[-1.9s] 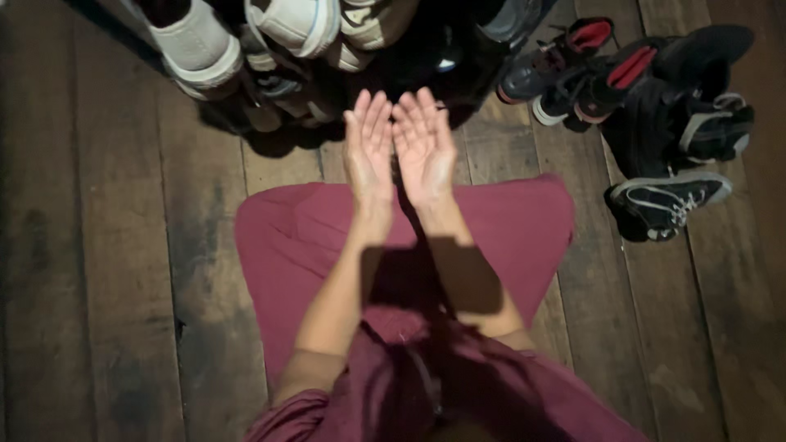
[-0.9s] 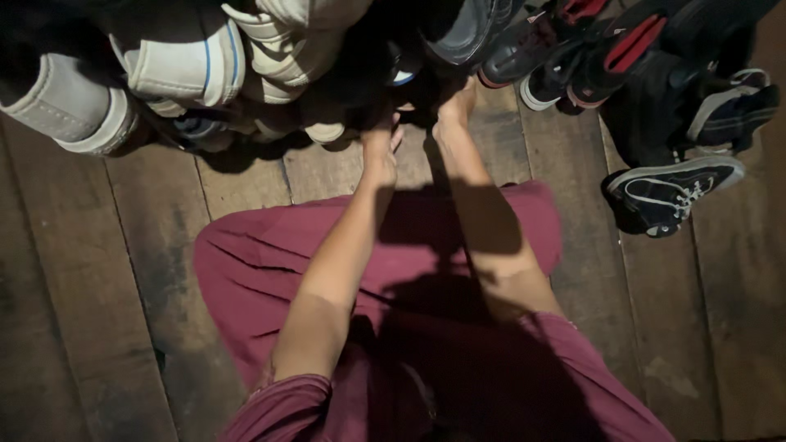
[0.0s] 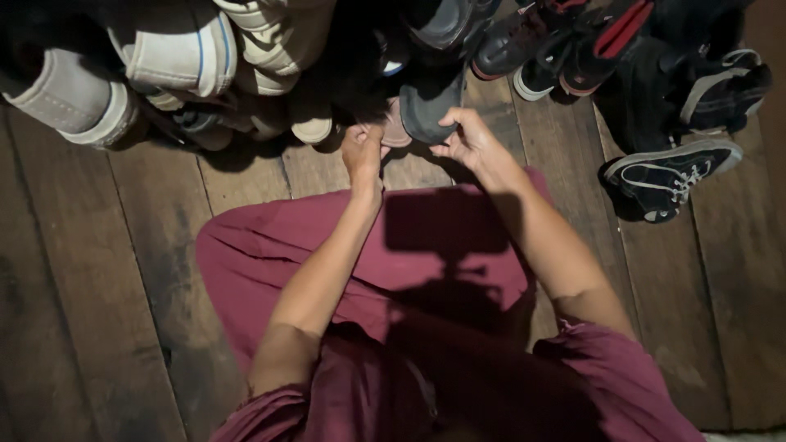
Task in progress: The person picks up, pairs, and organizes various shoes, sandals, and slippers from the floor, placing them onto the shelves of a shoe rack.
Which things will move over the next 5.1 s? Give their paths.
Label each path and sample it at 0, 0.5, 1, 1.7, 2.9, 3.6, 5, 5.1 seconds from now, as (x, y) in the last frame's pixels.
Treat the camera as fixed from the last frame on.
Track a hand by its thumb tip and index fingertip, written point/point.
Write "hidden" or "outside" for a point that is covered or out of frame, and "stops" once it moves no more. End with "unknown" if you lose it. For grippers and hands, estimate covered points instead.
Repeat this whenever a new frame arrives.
dark gray clog: (431, 103) (437, 110) (428, 116) (431, 130) (505, 150) (602, 122) (607, 210) (607, 210)
dark gray clog: hidden hidden hidden (370, 111) (404, 151) (431, 147) (525, 140) (523, 137)
pink flip-flop: (393, 125) (393, 144) (397, 158) (397, 158) (397, 158) (397, 158) (628, 157) (628, 157)
left hand: (378, 128)/(376, 129) (382, 146)/(378, 142) (368, 108)/(335, 116) (380, 135)/(345, 120) (422, 183)/(437, 183) (466, 163)/(448, 162) (587, 177)/(582, 176) (569, 178)/(569, 168)
right hand: (442, 120)/(433, 113) (451, 131)/(444, 121) (438, 142)/(431, 133) (445, 153)/(438, 147) (537, 202)/(515, 195) (648, 161)/(634, 147) (684, 158)/(685, 153) (676, 162)/(686, 156)

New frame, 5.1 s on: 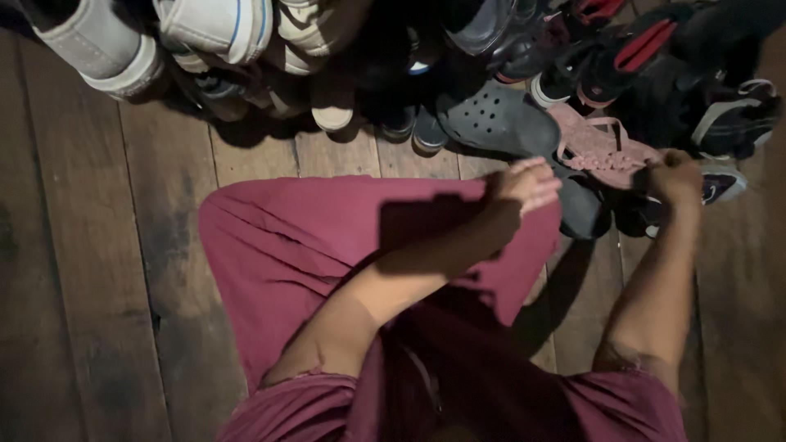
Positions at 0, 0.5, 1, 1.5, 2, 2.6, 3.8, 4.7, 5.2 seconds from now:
dark gray clog: (497, 120) (492, 116) (549, 127) stops
pink flip-flop: (602, 147) (588, 167) stops
shoe rack with shoes: (307, 52) (307, 52) (307, 52) (299, 49) (318, 56) (314, 54) (258, 58) (240, 52) (240, 52)
left hand: (540, 164)/(541, 155) (457, 135)/(451, 119) (194, 144)/(190, 138) (148, 118)/(108, 129) (142, 137)/(150, 123) (145, 140)/(146, 131) (50, 119)/(60, 94) (195, 253)/(183, 243) (263, 213)/(268, 196)
right hand: (650, 156)/(660, 151) (492, 127)/(499, 113) (501, 89)/(523, 49) (469, 67)/(462, 57) (475, 74)/(479, 57) (474, 75)/(471, 62) (448, 92)/(445, 78) (531, 155)/(529, 147) (424, 231)/(417, 226)

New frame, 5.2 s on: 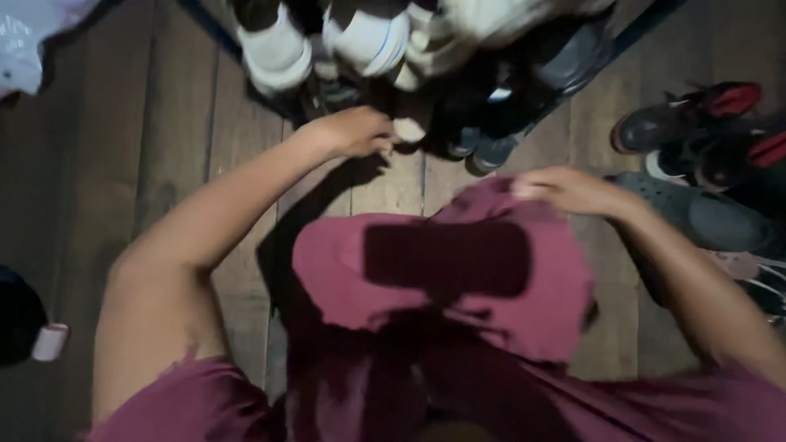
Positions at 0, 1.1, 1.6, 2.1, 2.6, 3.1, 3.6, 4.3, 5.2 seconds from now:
dark gray strap sandal: (462, 139) (462, 139) (462, 139) (464, 85) (484, 78) (598, 112) (613, 110) (578, 130) (578, 130)
dark gray strap sandal: (494, 150) (494, 150) (494, 150) (497, 90) (541, 80) (672, 122) (675, 105) (640, 48) (640, 48)
beige slide and tan cage sandal: (411, 120) (411, 120) (411, 120) (411, 120) (411, 120) (411, 120) (411, 120) (434, 73) (480, 99)
left hand: (382, 148)/(389, 137) (386, 141)/(382, 137) (429, 100)/(429, 106) (449, 83)/(450, 82) (469, 83)/(472, 85) (578, 138)/(571, 144) (609, 135)/(588, 121) (408, 81)/(399, 81) (389, 59)/(367, 59)
right hand: (528, 196)/(518, 194) (503, 112)/(499, 115) (505, 97)/(518, 94) (501, 95)/(504, 94) (538, 113)/(528, 100) (665, 178)/(676, 155) (683, 145)/(719, 126) (457, 78)/(449, 80) (503, 122)/(482, 119)

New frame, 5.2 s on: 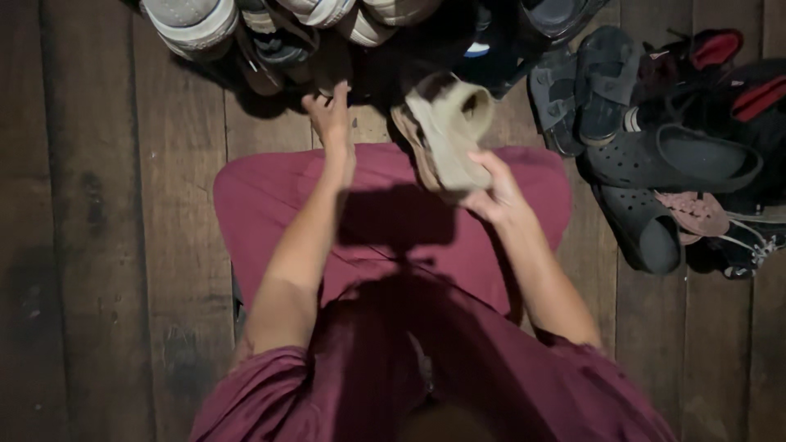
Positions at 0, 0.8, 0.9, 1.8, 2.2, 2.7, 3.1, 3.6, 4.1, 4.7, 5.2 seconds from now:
beige slide and tan cage sandal: (445, 135) (657, 130) (652, 125) (654, 81) (645, 61) (600, 51) stops
beige slide sandal: (329, 71) (369, 148) (392, 155) (585, 95) (528, 82) stops
pair of light gray perforated slip-ons: hidden hidden hidden hidden hidden hidden hidden (252, 92) (152, 153) (128, 151) (147, 169)
left hand: (342, 85)/(318, 84) (361, 191)/(364, 195) (373, 203)/(376, 213) (590, 130)/(572, 136) (406, 160)/(406, 142) (248, 95)/(236, 85) (248, 62)/(235, 35) (236, 114)/(217, 82) (128, 195)/(105, 160) (154, 206)/(129, 188) (149, 217)/(135, 197)
right hand: (475, 153)/(452, 145) (651, 174)/(643, 157) (645, 159)/(641, 140) (643, 104)/(685, 93) (620, 61)/(677, 48) (311, 121)/(304, 93) (281, 83)/(293, 78) (263, 111)/(272, 78) (201, 192)/(192, 155) (302, 109)/(300, 90) (369, 79)/(385, 68)

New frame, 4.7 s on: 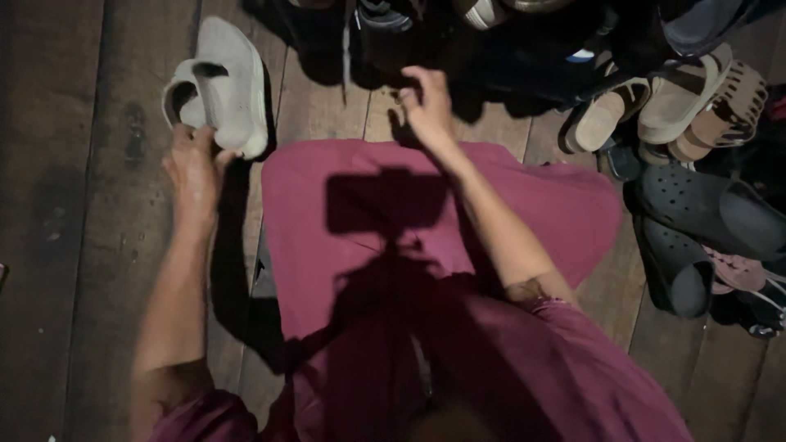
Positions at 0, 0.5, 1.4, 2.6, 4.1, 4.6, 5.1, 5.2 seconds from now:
pair of light gray perforated slip-ons: (219, 92) (228, 115) (219, 132) stops
tan cage sandal: hidden hidden hidden (390, 77) (336, 129) (306, 136) stops
tan studded thong sandal: hidden hidden hidden hidden (372, 135) (388, 122) (391, 138) (388, 142)
tan studded thong sandal: hidden hidden (425, 95) (438, 122) (406, 176) stops
left hand: (232, 155)/(214, 131) (222, 166)/(214, 141) (402, 83)/(388, 72) (385, 164)/(383, 151) (324, 158)/(324, 153) (322, 159)/(312, 130) (357, 177)/(347, 119) (360, 178)/(339, 124)
right hand: (405, 91)/(408, 72) (457, 77)/(473, 69) (439, 93)/(435, 96) (432, 127)/(439, 114) (393, 160)/(397, 150) (446, 116)/(441, 114) (439, 107)/(432, 110) (431, 108)/(425, 112)

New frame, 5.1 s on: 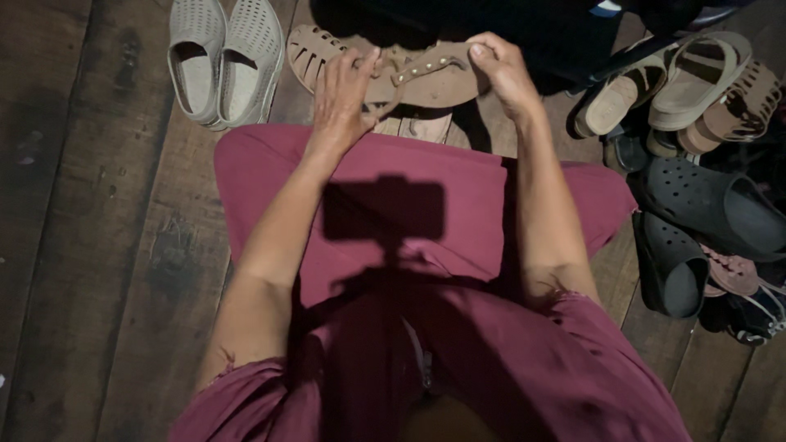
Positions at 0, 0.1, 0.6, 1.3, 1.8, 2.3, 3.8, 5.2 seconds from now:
tan studded thong sandal: (418, 79) (414, 83) (397, 88) (370, 67) (363, 68) (255, 73) (158, 193) (103, 214)
tan studded thong sandal: (427, 123) (427, 123) (427, 123) (427, 123) (425, 85) (329, 66) (171, 192) (127, 180)
left hand: (374, 120)/(375, 50) (378, 121)/(363, 57) (337, 97)/(344, 93) (323, 100)/(325, 91) (319, 105)/(321, 95) (217, 135)/(217, 118) (166, 222)/(186, 203) (120, 255)/(128, 233)
right hand: (474, 49)/(464, 52) (464, 49)/(456, 54) (492, 42)/(484, 45) (469, 69)/(488, 58) (445, 53)/(444, 41) (354, 28)/(358, 9) (190, 182)/(184, 170) (194, 163)/(173, 162)

